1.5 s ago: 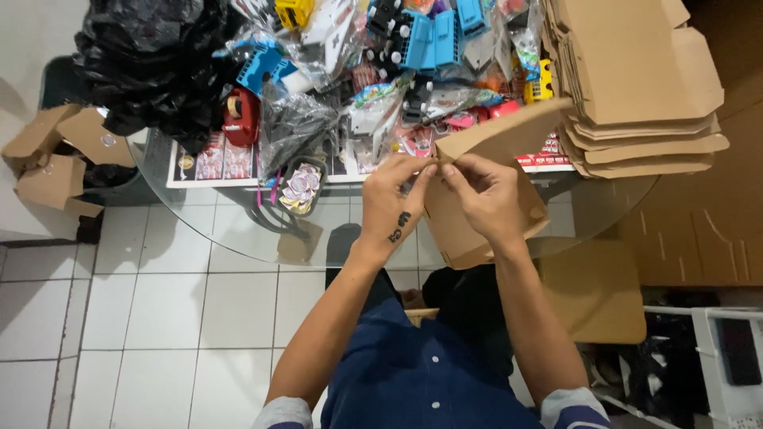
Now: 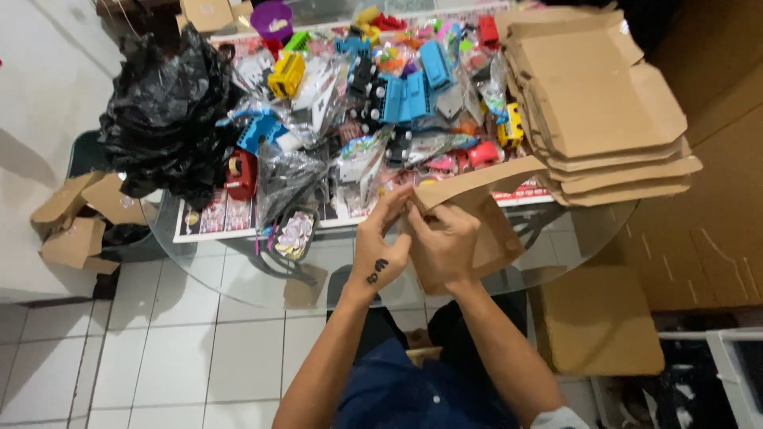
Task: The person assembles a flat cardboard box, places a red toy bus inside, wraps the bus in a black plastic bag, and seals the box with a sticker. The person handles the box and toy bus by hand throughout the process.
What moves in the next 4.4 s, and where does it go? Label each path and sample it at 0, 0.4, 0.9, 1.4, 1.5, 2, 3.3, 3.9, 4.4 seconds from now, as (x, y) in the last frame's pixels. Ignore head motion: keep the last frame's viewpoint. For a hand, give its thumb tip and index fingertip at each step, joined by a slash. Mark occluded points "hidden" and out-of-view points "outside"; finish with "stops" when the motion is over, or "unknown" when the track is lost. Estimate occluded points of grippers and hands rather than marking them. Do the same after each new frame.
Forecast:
brown cardboard box: (479, 224) (456, 220) (450, 225) (424, 230) (418, 226) (421, 226) (436, 216) (441, 221) (446, 219)
left hand: (403, 233)/(412, 180) (402, 191)/(412, 178) (387, 188)/(391, 186) (495, 207)/(486, 216) (483, 203)/(479, 217) (491, 210)/(489, 214) (509, 198)/(507, 192) (503, 205)/(505, 198) (504, 201)/(510, 197)
right hand: (408, 206)/(416, 221) (409, 226)/(418, 233) (516, 190)/(512, 177) (502, 217)/(498, 192) (501, 216)/(495, 193) (514, 203)/(508, 199) (515, 194)/(512, 195) (515, 204)/(516, 196) (515, 206)/(520, 199)

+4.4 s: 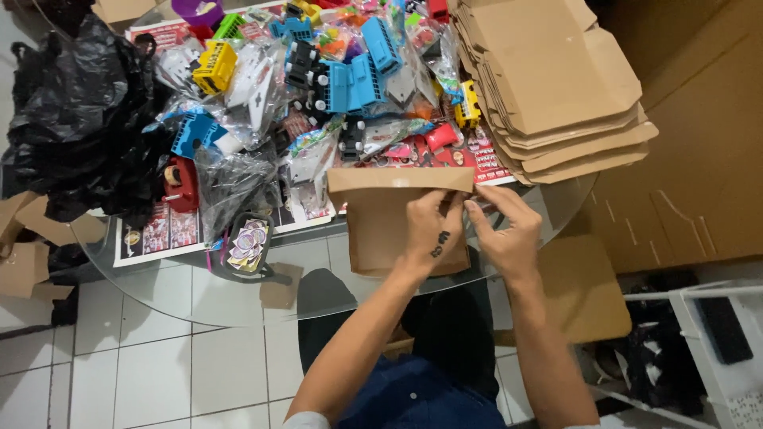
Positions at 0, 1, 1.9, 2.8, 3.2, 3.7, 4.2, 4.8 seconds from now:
brown cardboard box: (401, 217) (405, 227) (400, 197) stops
left hand: (460, 192)/(466, 187) (344, 221)/(317, 181) (340, 228)/(313, 190) (509, 276)/(478, 289) (580, 317)/(567, 298) (628, 301)/(599, 281) (507, 259)/(482, 243) (357, 221)/(333, 240)
right hand: (470, 198)/(475, 189) (470, 171)/(464, 159) (452, 151)/(464, 129) outside/(347, 402) (418, 404)/(432, 389) (464, 370)/(478, 363) (419, 352)/(431, 339) (340, 266)/(376, 220)

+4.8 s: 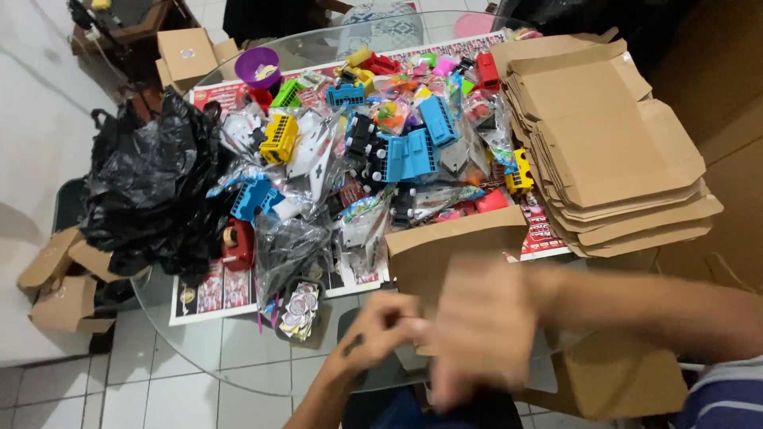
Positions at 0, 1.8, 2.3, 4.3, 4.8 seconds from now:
red toy bus body: (486, 70) (477, 53) (529, 41) hidden hidden
left hand: (428, 323)/(400, 338) (363, 290)/(353, 318) (365, 292)/(350, 319) unknown
right hand: (432, 404)/(460, 342) (468, 64)/(472, 59) (506, 24)/(507, 21) (468, 47)/(461, 48) unknown

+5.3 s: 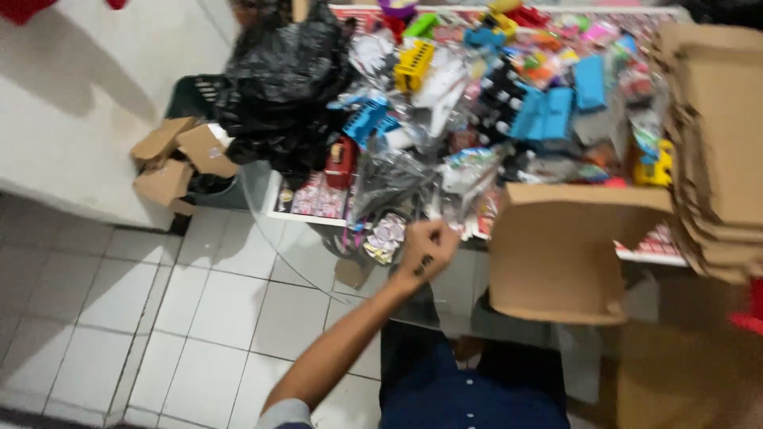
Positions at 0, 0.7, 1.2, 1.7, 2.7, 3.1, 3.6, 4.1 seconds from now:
red toy bus body: (751, 312) (629, 312) (682, 346) (706, 351) (592, 354) (628, 322) (673, 328) (643, 338)
black toy chassis with white wheels: (498, 87) (498, 87) (498, 87) (494, 75) (554, 207) (597, 299) (583, 301) (608, 327)
left hand: (456, 232)/(444, 246) (608, 339)/(599, 334) (511, 93)/(503, 81) (491, 93)/(479, 86) (566, 312)/(540, 339) (619, 333)/(583, 305) (594, 312)/(583, 273) (622, 360)/(606, 289)
right hand: outside/(747, 239) (608, 315)/(633, 263) (692, 347)/(674, 300) (712, 354)/(690, 306) (569, 361)/(582, 319) (579, 334)/(605, 293) (639, 339)/(659, 287) (619, 362)/(657, 292)

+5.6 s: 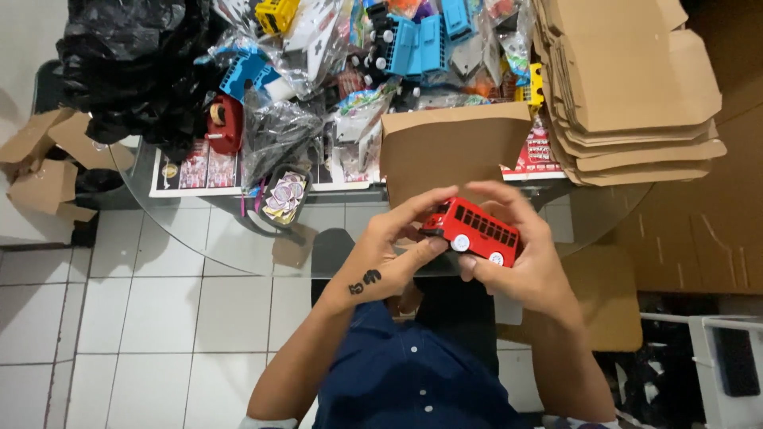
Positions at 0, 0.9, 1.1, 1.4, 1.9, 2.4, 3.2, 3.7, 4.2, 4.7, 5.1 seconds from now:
red toy bus body: (475, 230) (449, 222) (441, 221) (446, 233) (455, 221) (452, 228) (423, 228) (417, 260) (389, 197) (387, 176) (450, 217)
black toy chassis with white wheels: (470, 248) (445, 242) (435, 241) (440, 258) (460, 244) (448, 247) (423, 248) (429, 281) (406, 197) (403, 176) (463, 226)
left hand: (448, 248)/(451, 187) (430, 245)/(413, 185) (430, 246)/(418, 188) (438, 254)/(435, 201) (447, 262)/(434, 199) (436, 240)/(420, 198) (407, 237)/(409, 210) (427, 260)/(417, 227) (382, 194)/(394, 170) (381, 166)/(393, 153) (452, 212)/(452, 182)
right hand: (464, 263)/(474, 191) (449, 260)/(474, 198) (430, 253)/(465, 187) (430, 257)/(453, 205) (489, 225)/(488, 184) (472, 238)/(459, 202) (423, 254)/(430, 235) (435, 235)/(423, 215) (416, 283)/(412, 213) (418, 302)/(407, 225) (512, 248)/(503, 185)

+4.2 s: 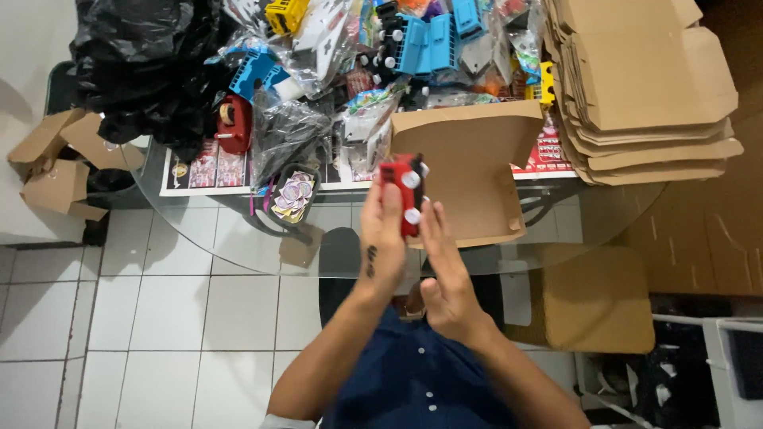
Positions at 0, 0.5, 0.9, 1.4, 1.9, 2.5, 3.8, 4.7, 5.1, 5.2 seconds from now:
red toy bus body: (402, 194) (397, 173) (459, 215) (455, 221) (451, 213) (477, 226) (478, 209) stops
black toy chassis with white wheels: (418, 194) (415, 173) (476, 225) (477, 216) (473, 224) (497, 240) hidden hidden hidden hidden
left hand: (395, 192)/(406, 167) (393, 164)/(404, 150) (466, 211)/(465, 180) (438, 218)/(454, 185) (443, 219)/(456, 191) (477, 217)/(488, 197) (441, 228)/(438, 186) (318, 180)/(321, 169) (260, 120)/(261, 109) (246, 110)/(252, 98)
right hand: (430, 282)/(425, 211) (432, 301)/(419, 223) (529, 247)/(518, 183) (449, 259)/(441, 233) (473, 241)/(477, 161) (583, 197)/(554, 121) (508, 221)/(511, 186) (533, 218)/(541, 188) (573, 217)/(565, 212) (555, 222)/(547, 217)

